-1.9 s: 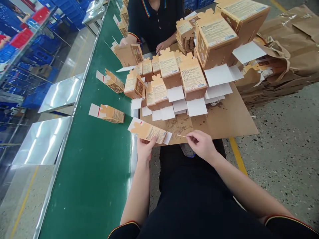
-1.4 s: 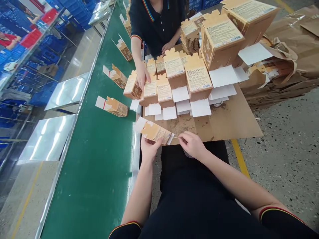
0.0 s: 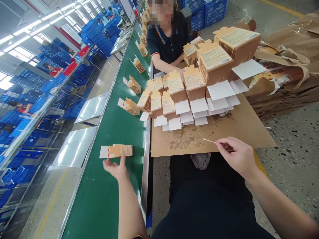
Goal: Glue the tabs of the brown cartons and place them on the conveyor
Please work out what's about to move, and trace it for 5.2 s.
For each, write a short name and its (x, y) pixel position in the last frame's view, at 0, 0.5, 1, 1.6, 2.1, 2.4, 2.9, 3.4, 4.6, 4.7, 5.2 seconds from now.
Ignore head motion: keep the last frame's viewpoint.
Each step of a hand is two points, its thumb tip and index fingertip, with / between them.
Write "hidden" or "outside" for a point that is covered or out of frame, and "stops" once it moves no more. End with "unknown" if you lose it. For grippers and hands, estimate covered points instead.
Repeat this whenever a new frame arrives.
glue swab stick: (210, 141) (225, 140) (237, 136) (226, 113) (215, 136) (184, 150) (194, 147) (199, 150) (214, 142) (218, 141) (228, 112)
brown carton: (119, 151) (128, 99) stops
brown carton: (145, 100) (145, 100) (145, 103) (148, 143) (160, 139) (161, 139) (166, 140) (169, 143) (118, 137) stops
brown carton: hidden hidden hidden hidden hidden hidden hidden hidden (146, 104) (146, 104) (148, 135)
right hand: (217, 143)/(217, 148) (235, 143)/(233, 147) (247, 139)/(244, 142) (229, 112)/(226, 116) (223, 138)/(220, 141) (189, 150)/(187, 156) (200, 148)/(199, 153) (206, 151)/(204, 157) (222, 144)/(221, 150) (227, 143)/(224, 148) (230, 114)/(231, 117)

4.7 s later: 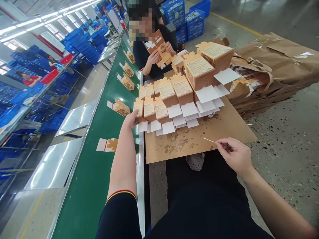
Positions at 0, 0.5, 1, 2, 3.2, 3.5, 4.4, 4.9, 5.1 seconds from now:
glue swab stick: (210, 140) (216, 113) (220, 122) (181, 154) (202, 151) (206, 146) (204, 150) (183, 153) (183, 157)
brown carton: (139, 110) (142, 140) (161, 143) (165, 143) (119, 155) (122, 136) stops
brown carton: hidden hidden hidden (138, 107) (138, 107) (138, 107) (145, 141) (158, 145) (159, 145)
left hand: (140, 108)/(138, 110) (144, 144)/(140, 134) (169, 148)/(160, 143) (172, 150)/(159, 143) (129, 153)/(111, 157) (117, 161)/(96, 169) (149, 146)/(145, 138) (166, 150)/(155, 146) (167, 150)/(156, 146)
right hand: (218, 142)/(216, 146) (218, 114)/(218, 117) (225, 123)/(224, 126) (186, 154)/(185, 160) (209, 152)/(209, 158) (212, 147)/(212, 153) (212, 151)/(211, 156) (187, 155)/(187, 160) (186, 156)/(186, 162)

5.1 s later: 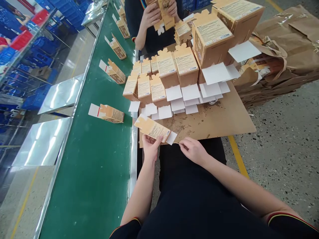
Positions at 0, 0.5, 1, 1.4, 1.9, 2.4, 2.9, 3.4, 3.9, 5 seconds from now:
glue swab stick: (177, 143) (189, 141) (193, 140) (194, 134) (205, 130) (220, 102) (202, 118) (185, 133) (179, 133) (201, 132)
brown carton: (154, 129) (162, 133) (159, 134) (106, 141) (120, 64) stops
brown carton: (131, 86) (131, 86) (131, 86) (131, 86) (131, 86) (104, 99) (150, 127) (158, 125) (161, 126) (104, 137)
left hand: (162, 135)/(150, 131) (170, 140)/(153, 136) (164, 140)/(147, 137) (120, 145)/(97, 152) unknown
right hand: (181, 143)/(180, 148) (195, 143)/(194, 148) (200, 142)/(198, 147) (201, 137)/(201, 142) (213, 133)/(210, 137) (222, 105)/(220, 106) (217, 102)/(215, 104) (191, 137)/(189, 140) (183, 135)/(183, 140) (208, 134)/(205, 138)

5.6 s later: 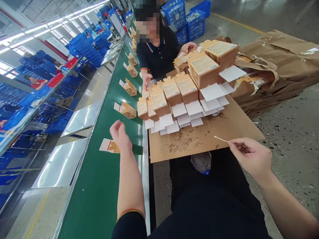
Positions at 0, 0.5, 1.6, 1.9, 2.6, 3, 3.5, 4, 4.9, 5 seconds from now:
glue swab stick: (221, 139) (232, 143) (189, 149) (199, 150) (203, 145) (224, 132) (225, 124) (225, 117) (186, 147) (191, 147)
brown carton: (143, 108) (132, 113) (164, 145) (169, 146) (124, 149) (136, 116) stops
brown carton: hidden hidden hidden hidden (142, 106) (142, 106) (140, 106) (142, 143) (162, 146) (165, 146)
left hand: (122, 124)/(118, 124) (132, 117)/(132, 118) (172, 150)/(156, 145) (176, 153)/(161, 150) (133, 151)/(115, 156) (118, 140)/(110, 138) (143, 107)/(142, 106) (149, 147)/(142, 134) (173, 148)/(157, 143) (175, 149)/(159, 144)
right hand: (230, 142)/(229, 146) (239, 146)/(239, 150) (195, 151)/(194, 156) (206, 152)/(205, 157) (210, 147)/(210, 152) (230, 134)/(230, 137) (222, 113)/(222, 116) (230, 119)/(230, 121) (193, 149)/(192, 154) (196, 149)/(195, 153)

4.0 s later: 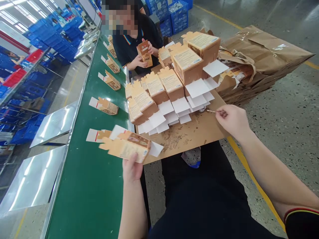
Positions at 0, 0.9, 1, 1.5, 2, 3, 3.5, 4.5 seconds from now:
glue swab stick: (212, 112) (176, 144) (181, 144) (186, 147) (189, 144) stops
brown carton: (129, 146) (152, 145) (155, 145) (157, 146) (106, 161) (107, 119) stops
brown carton: hidden hidden (127, 100) (127, 100) (127, 100) (120, 101) (147, 145) (161, 146)
left hand: (136, 150)/(128, 136) (163, 147)/(147, 143) (166, 148)/(149, 144) (168, 148)/(151, 144) (122, 156)/(101, 161) (119, 99)/(119, 101) (154, 150)/(143, 141) (171, 151)/(154, 149)
right hand: (216, 113)/(216, 116) (183, 146)/(182, 151) (186, 145)/(185, 150) (192, 148)/(191, 153) (194, 144)/(196, 150) (209, 107)/(207, 110) (195, 146)/(195, 151) (198, 146)/(196, 150)

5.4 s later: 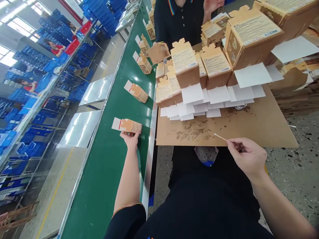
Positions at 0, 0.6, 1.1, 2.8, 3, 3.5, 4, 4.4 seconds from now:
glue swab stick: (221, 137) (242, 139) (245, 111) (207, 141) (209, 142) (210, 142) (220, 138) (222, 137)
brown carton: (130, 125) (144, 86) stops
brown carton: hidden (157, 79) (137, 84) (182, 131) (183, 131) (181, 130) (123, 127) (123, 127)
brown carton: hidden hidden hidden (149, 103) (149, 103) (149, 103) (149, 103) (147, 95)
left hand: (140, 128)/(124, 129) (139, 80)/(143, 85) (138, 96)/(139, 87) (186, 140)/(175, 129) (185, 139)/(175, 129) (186, 139)/(174, 127) unknown
right hand: (228, 140)/(227, 144) (250, 145)/(248, 146) (252, 116)/(250, 117) (213, 145)/(211, 149) (216, 146)/(213, 151) (217, 146)/(215, 150) (227, 141)/(226, 146) (230, 139)/(228, 144)

